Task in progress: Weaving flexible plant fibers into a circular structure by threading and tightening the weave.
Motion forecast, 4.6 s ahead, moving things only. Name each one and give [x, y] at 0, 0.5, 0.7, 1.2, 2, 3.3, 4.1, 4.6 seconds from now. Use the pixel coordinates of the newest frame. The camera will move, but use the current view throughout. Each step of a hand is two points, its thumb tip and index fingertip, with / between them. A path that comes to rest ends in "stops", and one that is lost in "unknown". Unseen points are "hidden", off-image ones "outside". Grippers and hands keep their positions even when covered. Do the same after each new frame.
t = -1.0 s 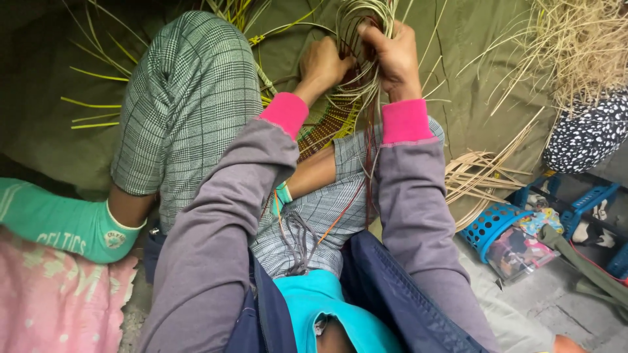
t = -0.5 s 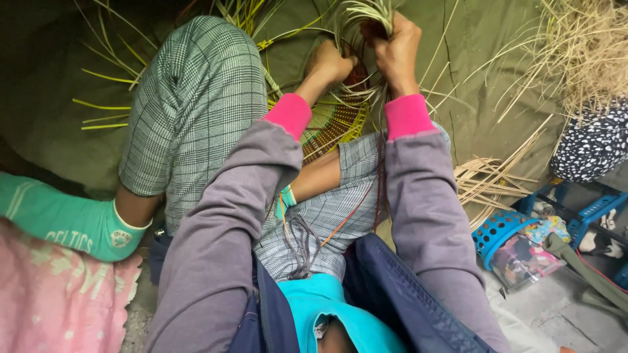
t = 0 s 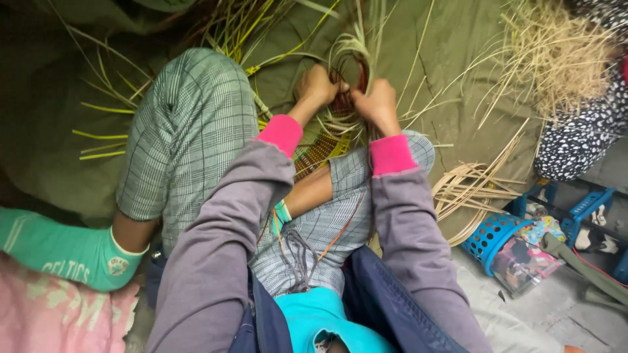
round yellow and brown woven basket: [324, 142] [328, 135] [326, 137] [322, 141] [322, 142] [309, 141] stops
bunch of long pale fiber strands: [351, 54] [362, 55] [357, 50] [358, 46] [356, 61] [443, 60] [408, 118] [397, 122]
left hand: [344, 88]/[326, 88] [343, 75]/[336, 80] [342, 76]/[332, 80] [339, 72]/[337, 87] [341, 87]/[329, 85] unknown
right hand: [356, 94]/[368, 95] [357, 93]/[364, 91] [348, 89]/[357, 81] [354, 62]/[357, 59] [342, 98]/[344, 104] [409, 77]/[421, 55] [435, 97]/[436, 96] [450, 101]/[496, 119]

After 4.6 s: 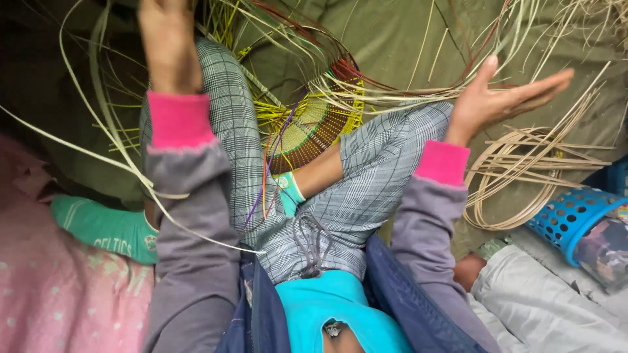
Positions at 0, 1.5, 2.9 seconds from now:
round yellow and brown woven basket: [309, 126] [321, 126] [326, 125]
bunch of long pale fiber strands: [422, 95] [419, 81] [419, 81]
left hand: [216, 1]/outside [290, 105]/[291, 105] [296, 106]/[295, 106]
right hand: [491, 61]/[553, 72] [339, 77]/[334, 63] outside

